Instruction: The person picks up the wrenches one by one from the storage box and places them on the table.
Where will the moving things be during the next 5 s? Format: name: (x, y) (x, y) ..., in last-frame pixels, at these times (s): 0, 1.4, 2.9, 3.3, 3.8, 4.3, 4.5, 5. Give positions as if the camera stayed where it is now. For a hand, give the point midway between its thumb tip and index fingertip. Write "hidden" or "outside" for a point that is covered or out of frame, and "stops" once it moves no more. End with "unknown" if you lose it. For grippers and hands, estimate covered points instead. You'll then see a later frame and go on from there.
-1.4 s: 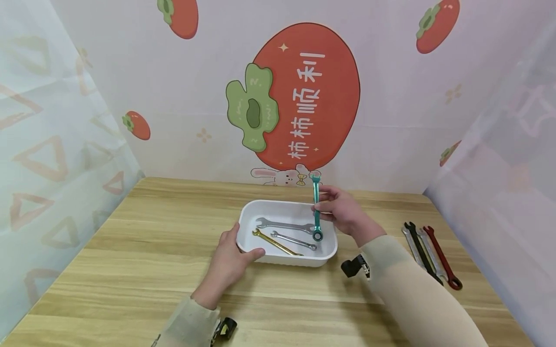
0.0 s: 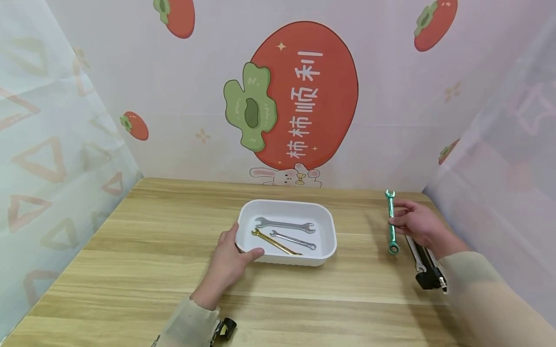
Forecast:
green combination wrench: (392, 223) (399, 251) (405, 248) stops
right hand: (391, 212) (399, 242) (388, 221) (339, 204) (283, 225) (280, 224) (282, 219) (275, 227)

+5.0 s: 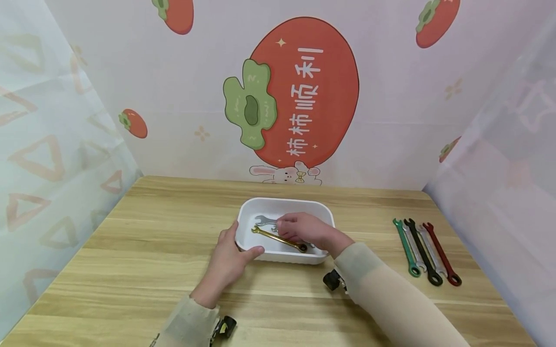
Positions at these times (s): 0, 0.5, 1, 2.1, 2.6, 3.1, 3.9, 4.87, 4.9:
gold combination wrench: (279, 239) (279, 239) (278, 239) (280, 231) (287, 225) (306, 206) (351, 202) (390, 239) (390, 240)
right hand: (275, 226) (277, 239) (278, 242) (285, 232) (284, 224) (305, 203) (351, 197) (390, 233) (391, 234)

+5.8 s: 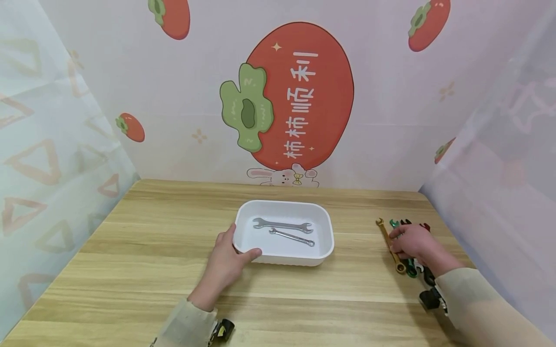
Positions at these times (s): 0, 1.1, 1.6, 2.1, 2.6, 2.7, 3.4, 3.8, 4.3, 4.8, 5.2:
right hand: (393, 243) (352, 207) (286, 234) (282, 225) (285, 220) (285, 221) (285, 233) (286, 235) (287, 234) (287, 234) (291, 228)

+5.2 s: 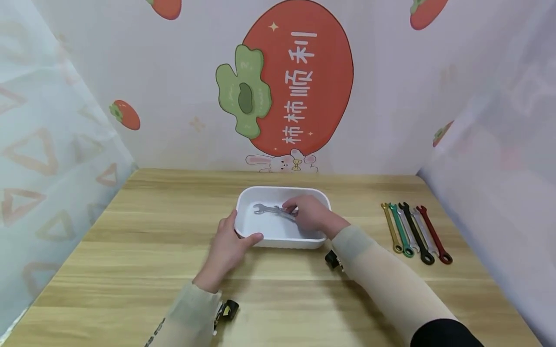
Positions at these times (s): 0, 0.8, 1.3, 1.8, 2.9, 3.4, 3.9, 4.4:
small silver combination wrench: (291, 216) (299, 203) (314, 199) (341, 194) (379, 220) (382, 225) (385, 228) (387, 229)
right hand: (291, 215) (295, 199) (311, 193) (339, 189) (378, 214) (381, 219) (388, 224) (382, 216)

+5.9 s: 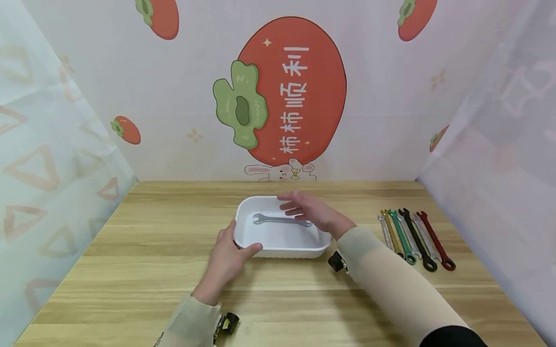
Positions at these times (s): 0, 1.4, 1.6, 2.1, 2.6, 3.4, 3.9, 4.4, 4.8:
silver double open-end wrench: (282, 220) (284, 225) (284, 226) (285, 227) (284, 230) (286, 226) (288, 216) (299, 200) (324, 196)
right hand: (282, 196) (278, 224) (280, 229) (283, 229) (287, 230) (287, 227) (289, 217) (297, 196) (323, 191)

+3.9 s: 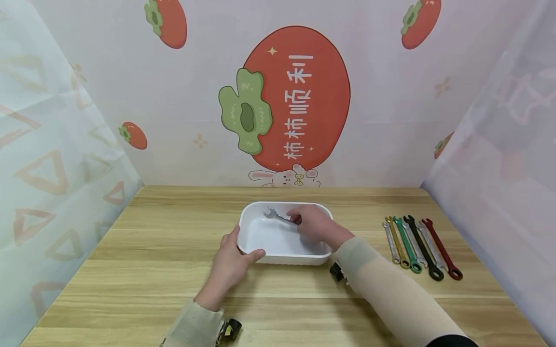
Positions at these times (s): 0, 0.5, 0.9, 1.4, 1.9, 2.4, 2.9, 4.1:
silver double open-end wrench: (291, 221) (303, 205) (327, 201) (364, 214) (373, 232) (376, 239) (376, 239) (382, 240)
right hand: (293, 223) (301, 201) (327, 197) (366, 209) (373, 228) (378, 237) (379, 237) (378, 226)

